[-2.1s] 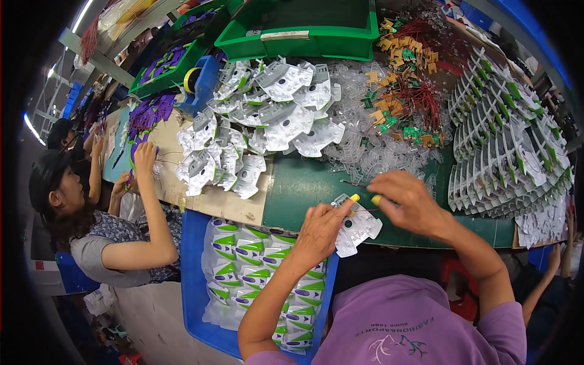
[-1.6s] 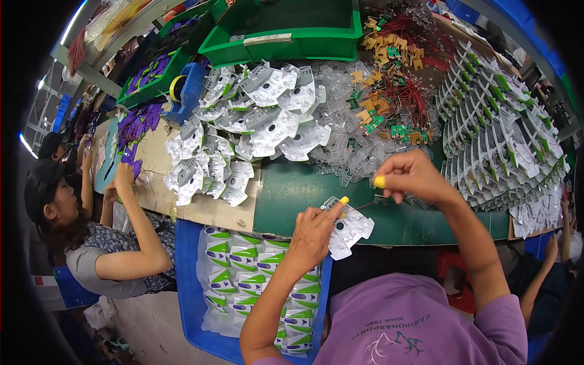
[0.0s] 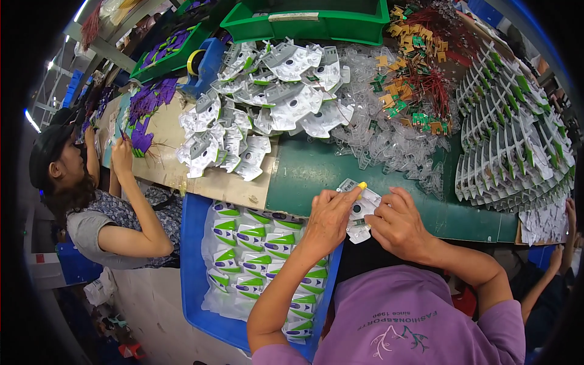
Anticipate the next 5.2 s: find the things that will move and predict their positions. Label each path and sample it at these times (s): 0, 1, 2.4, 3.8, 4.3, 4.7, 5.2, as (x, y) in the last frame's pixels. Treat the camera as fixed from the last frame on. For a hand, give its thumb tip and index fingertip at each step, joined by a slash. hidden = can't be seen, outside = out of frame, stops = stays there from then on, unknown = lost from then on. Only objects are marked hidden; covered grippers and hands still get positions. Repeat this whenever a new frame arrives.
white plastic shell with round hole: (360, 211) (483, 186) (545, 143) stops
white plastic shell with round hole: (199, 152) (199, 152) (199, 152) (199, 152) (199, 152) (196, 150) (327, 202)
left hand: (349, 211)/(361, 185) (342, 192)/(342, 180) (358, 197)/(358, 191) (398, 211)/(397, 201) (381, 207)/(387, 194) (216, 166)/(208, 151) (326, 229)/(327, 223)
right hand: (374, 230)/(370, 221) (502, 210)/(507, 202) (342, 107)/(345, 108) (411, 217)/(413, 208) (391, 215)/(387, 211) (403, 204)/(404, 204) (404, 200)/(403, 196)

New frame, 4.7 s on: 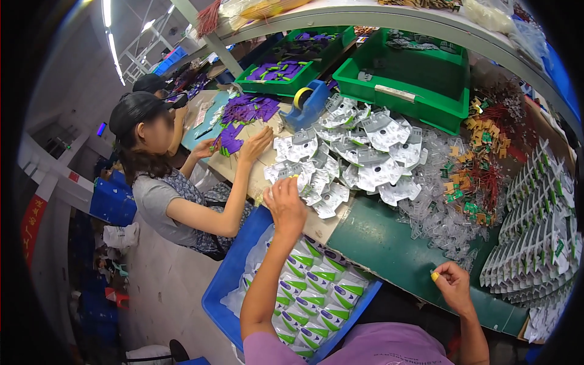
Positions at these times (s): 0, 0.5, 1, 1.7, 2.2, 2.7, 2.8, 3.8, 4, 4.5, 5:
white plastic shell with round hole: (287, 176) (378, 257) (407, 276) (407, 281) (407, 282) (407, 282) (408, 283) (413, 282) (412, 283) (410, 285) (489, 280)
small circuit board with red wires: hidden hidden (453, 274) (453, 274) (453, 274) (453, 274) (453, 274) hidden hidden (402, 299) (484, 304)
clear plastic insert: hidden hidden hidden (397, 224) (376, 261) (403, 267) (407, 267) (413, 266) (412, 266) (447, 261) (492, 250)
left hand: (297, 195)/(295, 181) (368, 277)/(371, 273) (400, 300)/(402, 288) (390, 242)/(396, 234) (366, 256)/(370, 248) (387, 282)/(396, 272) (392, 283)/(403, 274) (402, 281)/(420, 262) (400, 282)/(420, 261) (395, 276)/(411, 260) (390, 257)/(394, 247)
right hand: (434, 277)/(435, 276) (436, 273)/(436, 270) (411, 286)/(413, 281) (416, 289)/(413, 282) (419, 288)/(415, 281) (417, 285)/(415, 282) (416, 285)/(416, 282) (423, 296)/(422, 286) (419, 302)/(416, 292) (426, 298)/(429, 289) (500, 304)/(506, 298)

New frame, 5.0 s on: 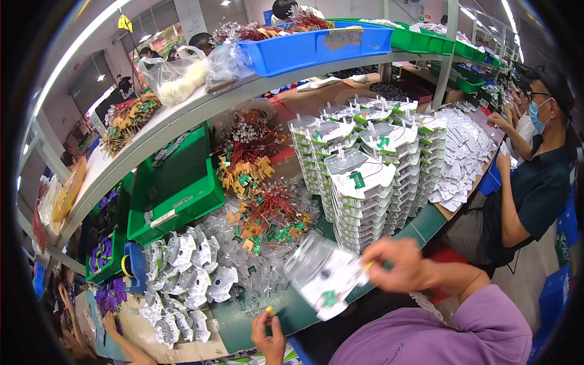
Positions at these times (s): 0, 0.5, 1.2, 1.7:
white plastic shell with round hole: (324, 274) (361, 163) stops
small circuit board with red wires: (328, 298) (384, 143) hidden hidden
clear plastic insert: (303, 255) (344, 148) hidden hidden
left hand: (274, 319)/(268, 312) (292, 320)/(287, 316) (296, 318)/(292, 313) (296, 318)/(293, 314)
right hand: (365, 266)/(362, 259) (394, 152)/(390, 147) (275, 261)/(271, 258) (262, 273)/(257, 273)

